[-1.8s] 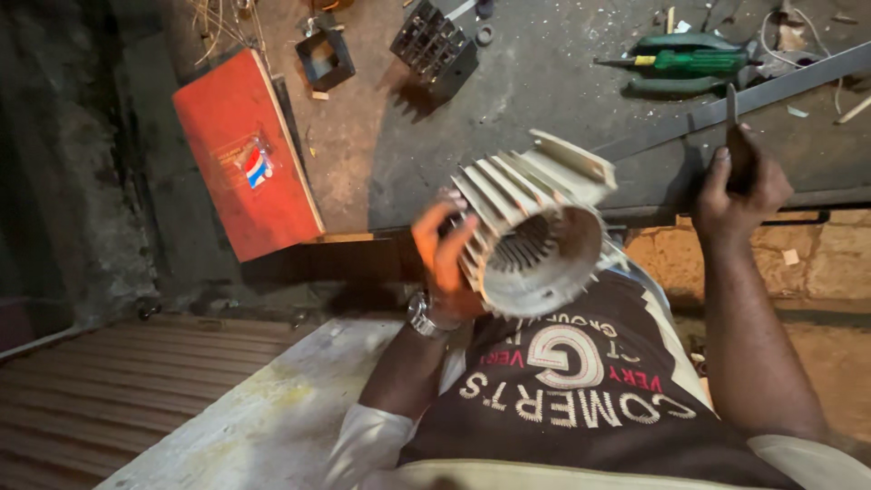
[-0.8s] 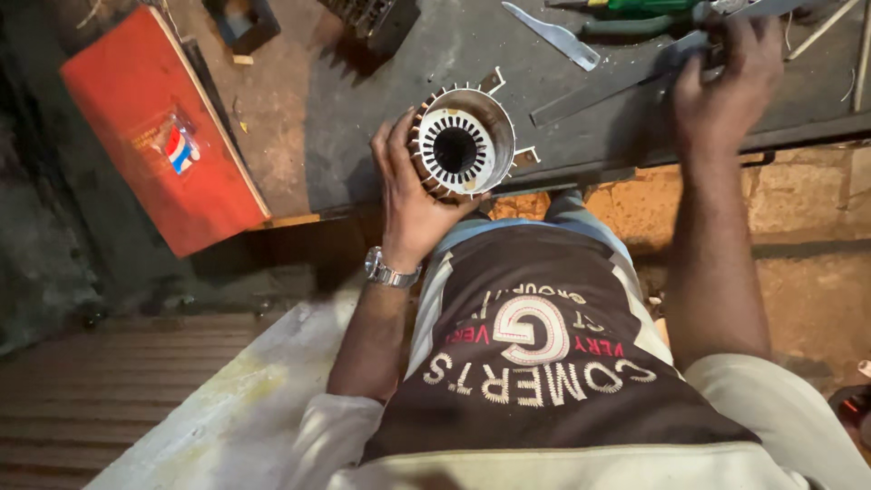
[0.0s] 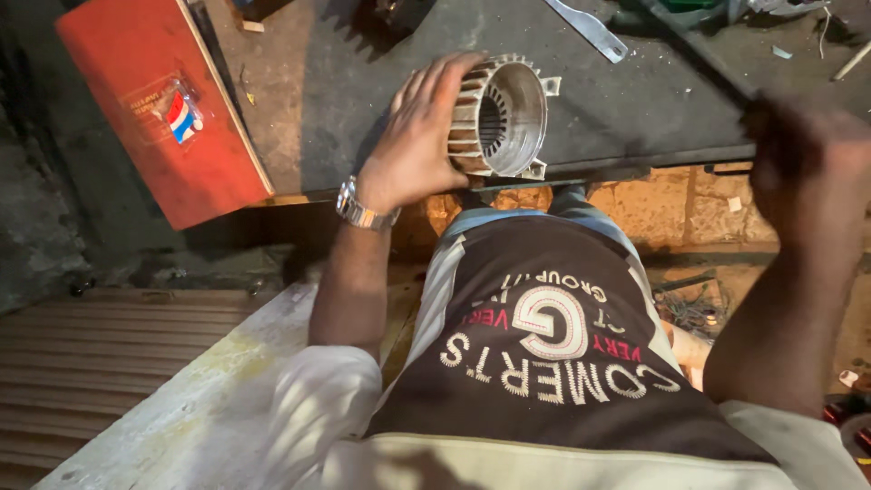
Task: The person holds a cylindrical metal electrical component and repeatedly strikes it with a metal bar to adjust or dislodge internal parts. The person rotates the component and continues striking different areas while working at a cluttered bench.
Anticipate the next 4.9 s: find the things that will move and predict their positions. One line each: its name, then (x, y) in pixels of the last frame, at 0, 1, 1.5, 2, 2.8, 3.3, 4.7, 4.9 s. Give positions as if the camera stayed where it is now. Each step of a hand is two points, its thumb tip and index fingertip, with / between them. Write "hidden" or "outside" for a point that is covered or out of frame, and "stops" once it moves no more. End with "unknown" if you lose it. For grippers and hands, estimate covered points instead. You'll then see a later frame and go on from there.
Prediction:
finned cylindrical motor stator housing: (498, 117) (500, 121) (475, 106) (444, 123) (446, 142) (464, 128) (457, 133) (457, 134)
long flat metal bar (saw blade): (728, 84) (749, 191) (662, 143) (599, 178) (549, 216) (499, 196) (431, 236) (468, 228)
left hand: (477, 182)/(475, 54) (463, 171)/(511, 55) (440, 163)/(470, 38) (454, 182)/(398, 77) (482, 217)/(406, 88) (498, 187)/(436, 72) (465, 179)/(447, 75) (467, 186)/(445, 78)
right hand: (777, 127)/(756, 109) (699, 183)/(650, 152) (684, 158)/(632, 127) (661, 222)/(633, 176) (582, 259)/(587, 213) (590, 263)/(539, 212) (461, 324)/(482, 295) (514, 300)/(524, 271)

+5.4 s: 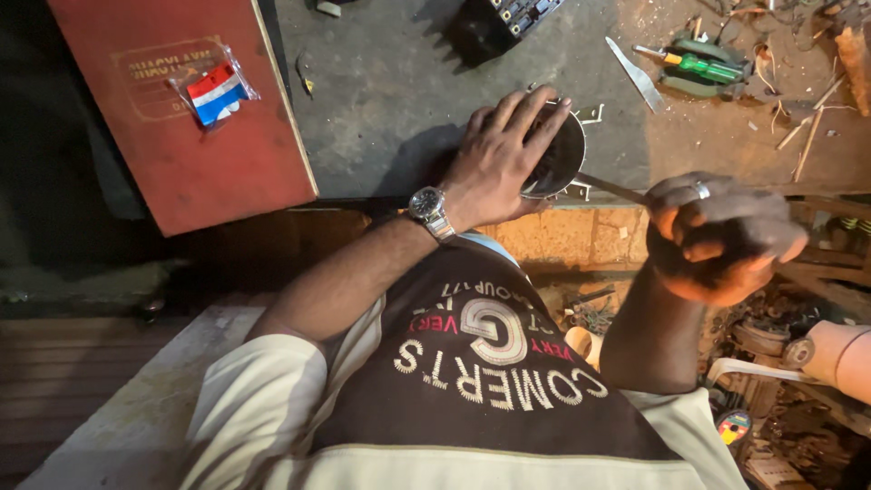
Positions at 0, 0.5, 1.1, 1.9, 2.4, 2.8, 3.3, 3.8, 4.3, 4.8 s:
finned cylindrical motor stator housing: (553, 151) (562, 153) (559, 153) (553, 158) (540, 156) (535, 153) (530, 158) stops
long flat metal bar (saw blade): (667, 211) (653, 223) (618, 185) (618, 183) (601, 163) (645, 205) (625, 215) (625, 202) (653, 236) (629, 180)
left hand: (547, 206)/(563, 102) (555, 206)/(573, 103) (550, 174)/(572, 101) (546, 210)/(568, 106) (529, 208)/(554, 109) (527, 212)/(548, 110) (511, 209)/(545, 110) (511, 208)/(543, 113) (513, 209)/(544, 112) (505, 209)/(537, 112)
right hand: (765, 256)/(719, 243) (726, 273)/(686, 264) (652, 199)/(646, 210) (628, 176)/(637, 212) (589, 151)/(586, 183) (713, 240)/(683, 226) (766, 247)/(716, 247) (762, 243)/(693, 218) (666, 237)/(638, 247) (765, 173)/(722, 183)

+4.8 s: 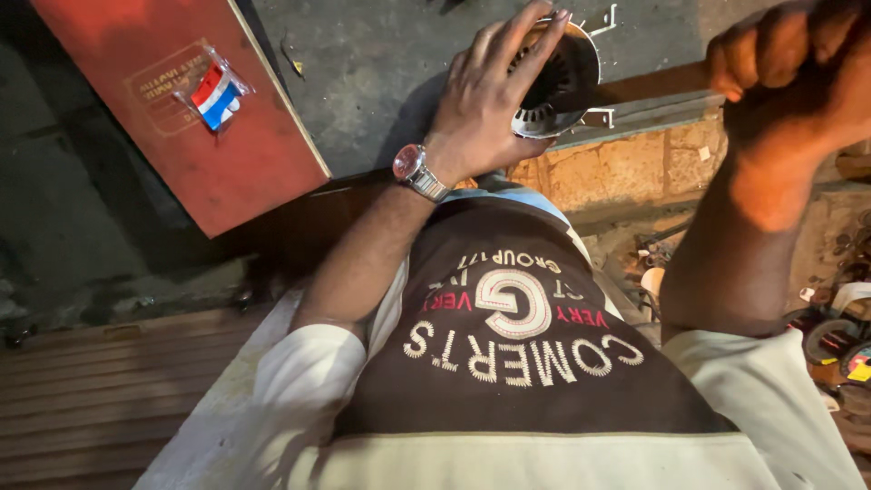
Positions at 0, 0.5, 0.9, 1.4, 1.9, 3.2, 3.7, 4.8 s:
finned cylindrical motor stator housing: (554, 79) (550, 79) (550, 81) (557, 78) (560, 82) (549, 83) (557, 90) (571, 89)
long flat metal bar (saw blade): (694, 78) (683, 76) (676, 79) (647, 98) (669, 108) (623, 82) (639, 93) (704, 121)
left hand: (542, 144)/(558, 18) (550, 143)/(551, 15) (548, 145)/(554, 20) (567, 141)/(565, 16) (554, 144)/(568, 14) (555, 142)/(573, 20) (566, 144)/(579, 19) (564, 152)/(580, 20)
right hand: outside/(830, 51) outside/(804, 65) outside/(789, 75) (615, 63)/(617, 110) (623, 32)/(596, 75) (606, 48)/(596, 82) (601, 60)/(592, 91) (669, 58)/(632, 93)

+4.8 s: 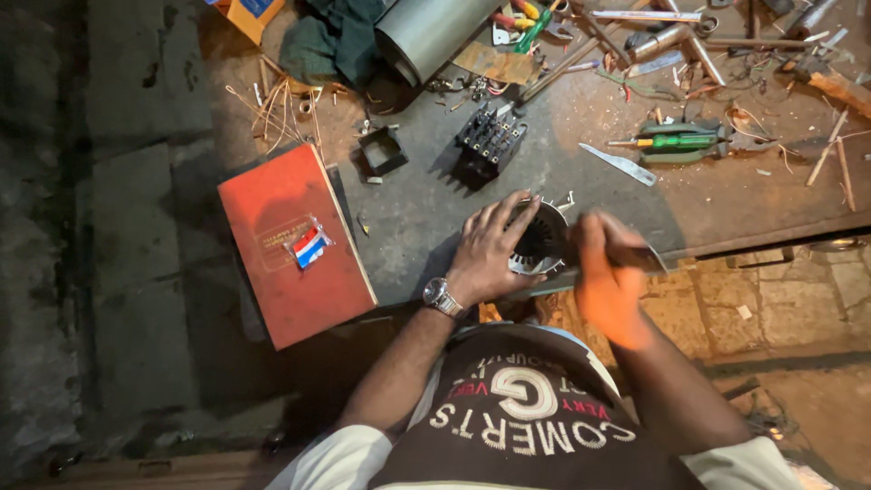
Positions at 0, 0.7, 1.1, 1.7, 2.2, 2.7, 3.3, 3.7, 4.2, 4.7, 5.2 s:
long flat metal bar (saw blade): (615, 252) (578, 227) (566, 235) (588, 242) (580, 212) (571, 228) (605, 242) (583, 224) (601, 229) (652, 249) (562, 255)
right hand: (580, 215)/(566, 236) (552, 212)/(549, 234) (538, 212)/(532, 232) (550, 212)/(550, 240) (550, 200)/(542, 229) (538, 208)/(536, 228) (574, 230)/(561, 234) (557, 220)/(550, 224) (561, 230)/(558, 228) (640, 244)/(623, 246) (545, 241)/(543, 246)

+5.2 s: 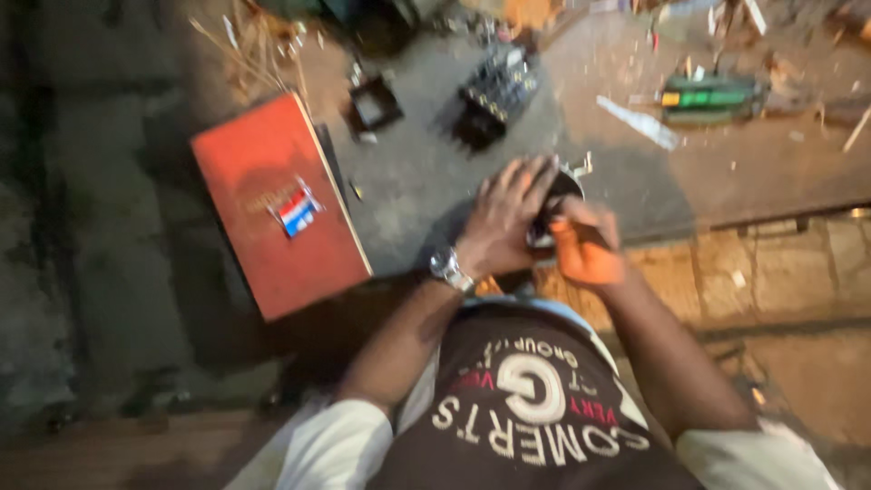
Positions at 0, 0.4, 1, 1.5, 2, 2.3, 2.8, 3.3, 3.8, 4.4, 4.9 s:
long flat metal bar (saw blade): (585, 231) (656, 208) (702, 186) (701, 221) (595, 212) (582, 201) (599, 234) (578, 208) (602, 234) (558, 222) (583, 212)
left hand: (561, 256)/(551, 159) (562, 250)/(553, 160) (564, 245)/(555, 160) (558, 254)/(585, 205) (557, 255)/(568, 165) (555, 253)/(556, 156) (552, 255)/(551, 156) (551, 253)/(552, 157) (553, 253)/(551, 157) (541, 250)/(547, 158) (546, 249)/(547, 155)
right hand: (568, 215)/(564, 220) (615, 202)/(603, 218) (693, 175)/(662, 190) (669, 218)/(641, 222) (574, 207)/(564, 212) (562, 202)/(556, 209) (563, 207)/(552, 208) (559, 203)/(546, 209) (566, 197)/(556, 212) (528, 198)/(529, 214) (541, 195)/(533, 208)

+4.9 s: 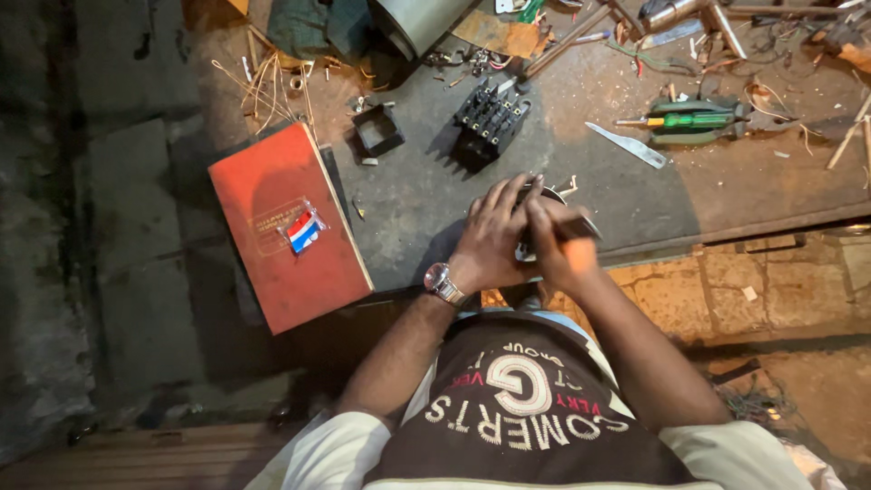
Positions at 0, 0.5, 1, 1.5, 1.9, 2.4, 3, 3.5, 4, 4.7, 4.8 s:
long flat metal bar (saw blade): (569, 229) (571, 254) (557, 232) (557, 250) (560, 230) (586, 245) (608, 225) (668, 249) (662, 243) (602, 275) (603, 275)
left hand: (540, 263)/(537, 177) (544, 264)/(538, 176) (543, 266)/(537, 179) (543, 263)/(538, 179) (542, 267)/(538, 179) (548, 267)/(540, 179) (565, 269)/(539, 179) (539, 269)/(539, 176) (513, 264)/(530, 179) (519, 258)/(522, 179) (520, 260)/(519, 178)
right hand: (529, 214)/(524, 226) (531, 210)/(523, 226) (534, 211)/(530, 226) (522, 222)/(519, 235) (531, 217)/(529, 231) (535, 210)/(528, 228) (564, 203)/(561, 230) (652, 214)/(632, 238) (657, 216)/(631, 238) (560, 255)/(561, 265) (561, 248)/(556, 258)

